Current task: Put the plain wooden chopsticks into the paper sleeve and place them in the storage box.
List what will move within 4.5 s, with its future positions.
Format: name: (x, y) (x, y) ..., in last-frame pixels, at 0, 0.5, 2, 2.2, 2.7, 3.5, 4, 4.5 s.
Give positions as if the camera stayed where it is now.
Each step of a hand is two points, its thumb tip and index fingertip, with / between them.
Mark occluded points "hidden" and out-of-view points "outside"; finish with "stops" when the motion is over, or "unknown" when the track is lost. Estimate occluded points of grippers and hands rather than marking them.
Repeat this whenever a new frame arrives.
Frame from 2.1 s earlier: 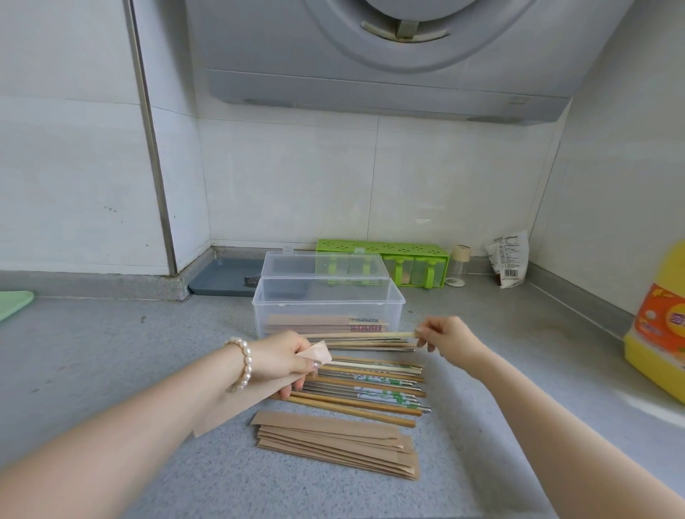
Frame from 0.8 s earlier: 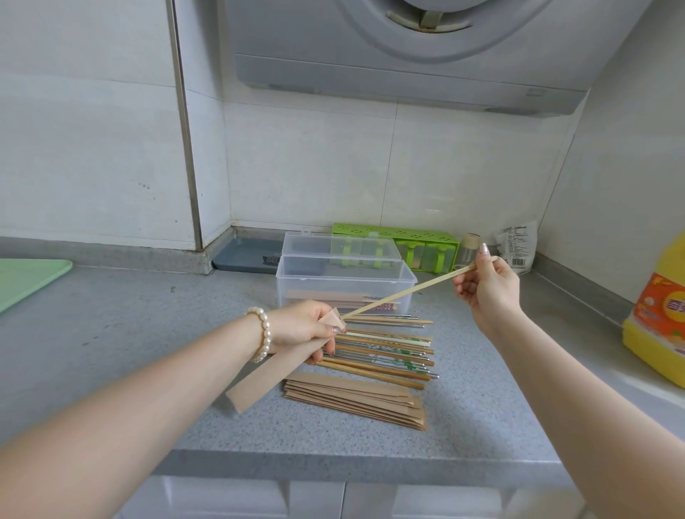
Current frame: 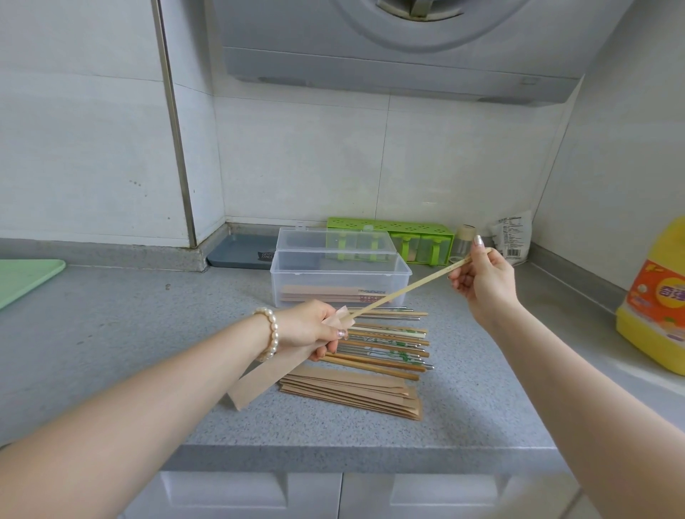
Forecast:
brown paper sleeve: (287, 362) (297, 364) (275, 348) (274, 348) (273, 348) (268, 349) (272, 350) (277, 354)
pale wooden chopstick: (411, 287) (403, 304) (318, 324) (318, 324) (318, 327) (322, 330) (319, 336) (328, 337)
pale wooden chopstick: hidden hidden (355, 322) (355, 322) (356, 310) (392, 301) (391, 304) (397, 305)
left hand: (345, 333)/(341, 337) (355, 323)/(360, 348) (324, 324)/(325, 328) (322, 325)/(324, 328) (320, 329)/(321, 331) (320, 334)/(327, 332) (322, 339)/(325, 340) (330, 341)/(335, 340)
right hand: (477, 239)/(469, 259) (457, 259)/(462, 276) (396, 324)/(397, 325) (394, 325)/(395, 325) (403, 318)/(403, 321) (451, 279)/(452, 282) (444, 278)/(448, 280) (451, 277)/(456, 280)

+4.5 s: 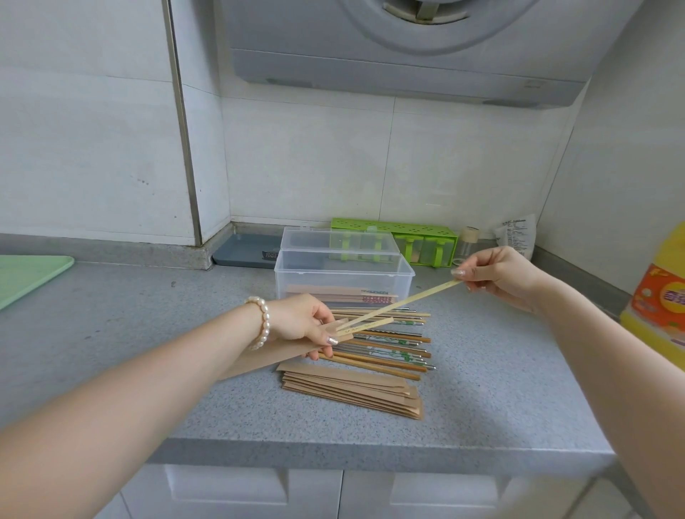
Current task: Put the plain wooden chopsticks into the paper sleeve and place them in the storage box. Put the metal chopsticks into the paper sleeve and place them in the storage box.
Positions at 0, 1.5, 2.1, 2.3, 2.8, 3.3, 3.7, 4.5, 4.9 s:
brown paper sleeve: (280, 351) (316, 291) (333, 259) (331, 273) (328, 289) stops
pale wooden chopstick: (331, 336) (348, 285) (360, 264) (352, 275) (350, 295) (350, 295) (350, 295) hidden hidden
pale wooden chopstick: (399, 305) (349, 281) (360, 261) (352, 272) (350, 293) (350, 293) (350, 293) hidden hidden
brown paper sleeve: (342, 375) (342, 375) (342, 375) (342, 375) (342, 375) (342, 375) (342, 378) (336, 352) (333, 328)
twisted metal chopstick: hidden (360, 328) (360, 328) (360, 328) (360, 328) (360, 328) (353, 328) (383, 263) (371, 271)
left hand: (333, 340)/(338, 339) (355, 291)/(358, 288) (319, 262)/(316, 255) (320, 264)/(319, 259) (319, 265)/(318, 264) (323, 271)/(323, 253) (365, 371)/(360, 365) (355, 374)/(362, 345) (348, 347)/(354, 318)
right hand: (454, 278)/(459, 281) (403, 273)/(402, 274) (410, 252)/(414, 254) (396, 260)/(396, 268) (403, 259)/(399, 270) (400, 319)/(402, 319) (396, 326)/(397, 329) (429, 296)/(427, 298) (390, 314)/(405, 323)

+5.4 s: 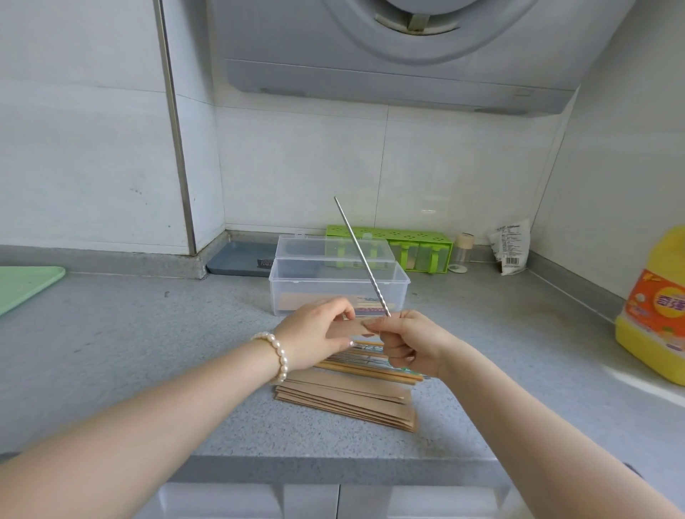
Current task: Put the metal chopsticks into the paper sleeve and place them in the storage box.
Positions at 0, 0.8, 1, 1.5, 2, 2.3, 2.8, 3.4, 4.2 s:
brown paper sleeve: (316, 333) (318, 338) (319, 335) (317, 339) (319, 344) (291, 332) (286, 332) (299, 352) (304, 351)
twisted metal chopstick: (363, 258) (356, 262) (360, 261) (350, 276) (353, 277) (370, 295) (382, 328) (359, 340) (335, 343)
left hand: (354, 338)/(355, 321) (365, 360)/(360, 323) (362, 351)/(362, 329) (366, 362)/(371, 336) (367, 361)/(372, 338) (339, 345)/(337, 322) (336, 341)/(335, 317) (347, 341)/(344, 338) (349, 330)/(349, 336)
right hand: (366, 324)/(375, 335) (363, 328)/(388, 333) (368, 333)/(397, 333) (360, 349)/(383, 348) (365, 344)/(378, 350) (405, 314)/(405, 340) (427, 322)/(440, 345) (401, 326)/(428, 342) (371, 286)/(345, 306)

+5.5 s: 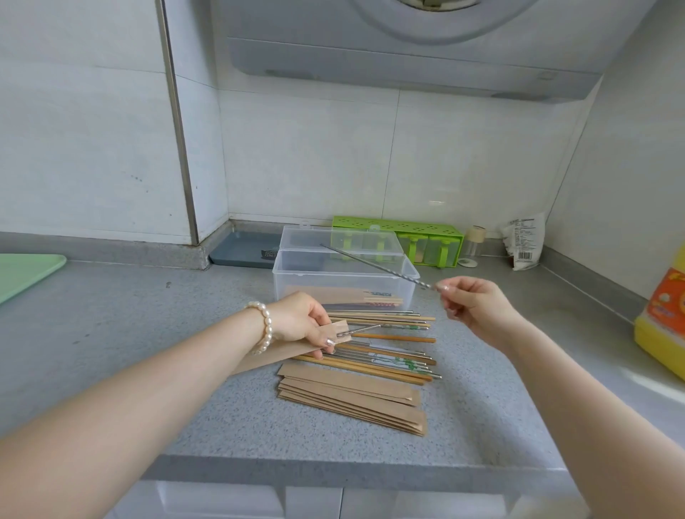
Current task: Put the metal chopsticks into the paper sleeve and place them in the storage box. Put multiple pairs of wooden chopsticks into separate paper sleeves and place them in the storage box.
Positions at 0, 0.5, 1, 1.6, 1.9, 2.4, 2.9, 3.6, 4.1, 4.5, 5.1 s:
brown paper sleeve: (289, 349) (292, 350) (303, 356) (304, 360) (300, 345) (346, 236) (335, 274) (327, 291) stops
twisted metal chopstick: (323, 337) (328, 334) (338, 338) (335, 343) (337, 330) (373, 235) (353, 272) (345, 293) stops
twisted metal chopstick: (381, 268) (413, 302) (373, 322) (336, 340) (338, 327) (373, 232) (353, 269) (346, 290) stops
left hand: (332, 344)/(335, 338) (336, 339)/(341, 331) (353, 341)/(358, 335) (355, 344)/(358, 339) (349, 333)/(354, 326) (343, 210)/(333, 201) (304, 258)/(310, 254) (311, 265)/(308, 244) (356, 362)/(356, 358) (356, 366)/(354, 362) (349, 366)/(346, 358)
right hand: (440, 292)/(437, 293) (474, 267)/(469, 278) (424, 291)/(422, 300) (372, 313)/(374, 321) (389, 303)/(386, 309) (422, 224)/(426, 229) (397, 247)/(396, 263) (405, 288)/(406, 289) (403, 376)/(408, 372) (414, 339)/(416, 343) (419, 359)/(419, 354)

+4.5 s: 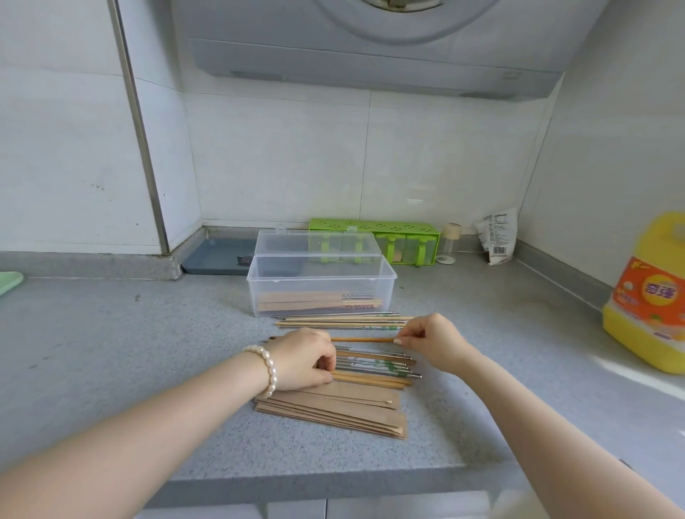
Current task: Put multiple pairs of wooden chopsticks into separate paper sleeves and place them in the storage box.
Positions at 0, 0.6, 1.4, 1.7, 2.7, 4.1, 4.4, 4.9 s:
bundle of wooden chopsticks: (332, 375) (331, 368) (316, 317) (319, 319) (327, 308) (314, 302) (316, 296) (342, 292)
left hand: (336, 372)/(333, 367) (329, 372)/(325, 364) (350, 314)/(336, 313) (354, 323)/(338, 323) (357, 304)/(341, 307) (348, 301)/(324, 308) (356, 325)/(325, 301) (352, 287)/(354, 287)
right hand: (393, 340)/(396, 344) (399, 360)/(399, 356) (410, 335)/(402, 324) (403, 346)/(400, 341) (411, 316)/(408, 314) (404, 326)/(406, 326) (404, 306)/(404, 309) (368, 328)/(366, 281)

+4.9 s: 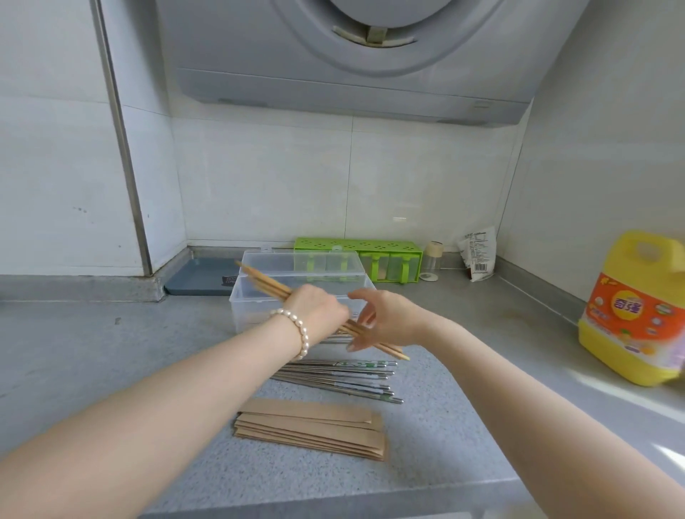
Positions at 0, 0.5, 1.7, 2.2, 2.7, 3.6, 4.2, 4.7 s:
bundle of wooden chopsticks: (323, 312) (454, 310) (432, 321) (426, 321) (410, 327) (306, 333) (313, 373) (314, 371)
long brown wooden chopstick: hidden hidden (437, 316) (429, 315) (373, 267) (281, 293) (289, 306) (291, 309)
long brown wooden chopstick: hidden hidden (439, 316) (432, 315) (376, 263) (282, 291) (290, 303) (292, 307)
pile of metal chopsticks: (327, 377) (327, 377) (327, 377) (327, 377) (327, 377) (302, 358) (309, 351) (315, 347)
left hand: (334, 307)/(336, 307) (451, 287)/(418, 251) (452, 236)/(453, 235) (400, 235)/(403, 233) (313, 206)/(312, 202) (196, 272)/(198, 269) (208, 286)/(211, 282) (208, 291)/(211, 287)
right hand: (349, 348)/(348, 300) (416, 319)/(444, 343) (388, 346)/(422, 357) (398, 353)/(432, 357) (419, 366)/(446, 367) (323, 353)/(353, 361) (330, 377)/(350, 355) (323, 378)/(321, 341)

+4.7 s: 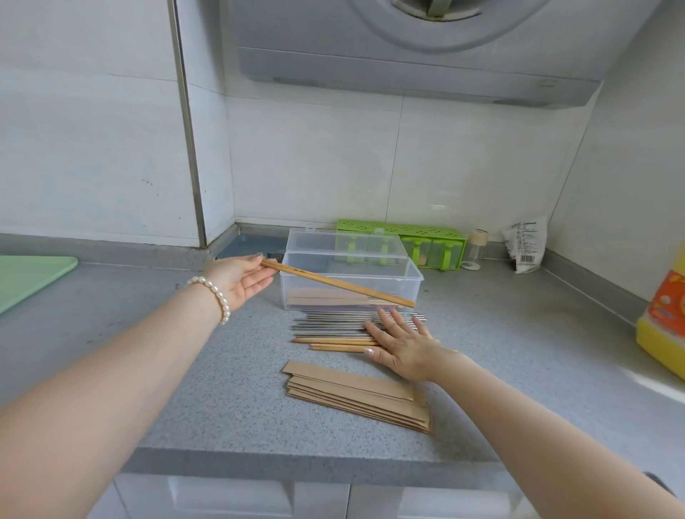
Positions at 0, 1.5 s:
bundle of wooden chopsticks: (359, 345) (380, 346)
long brown wooden chopstick: (338, 285) (394, 362)
long brown wooden chopstick: (339, 282) (399, 313)
left hand: (263, 262)/(266, 259) (321, 330)/(320, 333)
right hand: (368, 351)/(364, 319) (436, 332)/(442, 344)

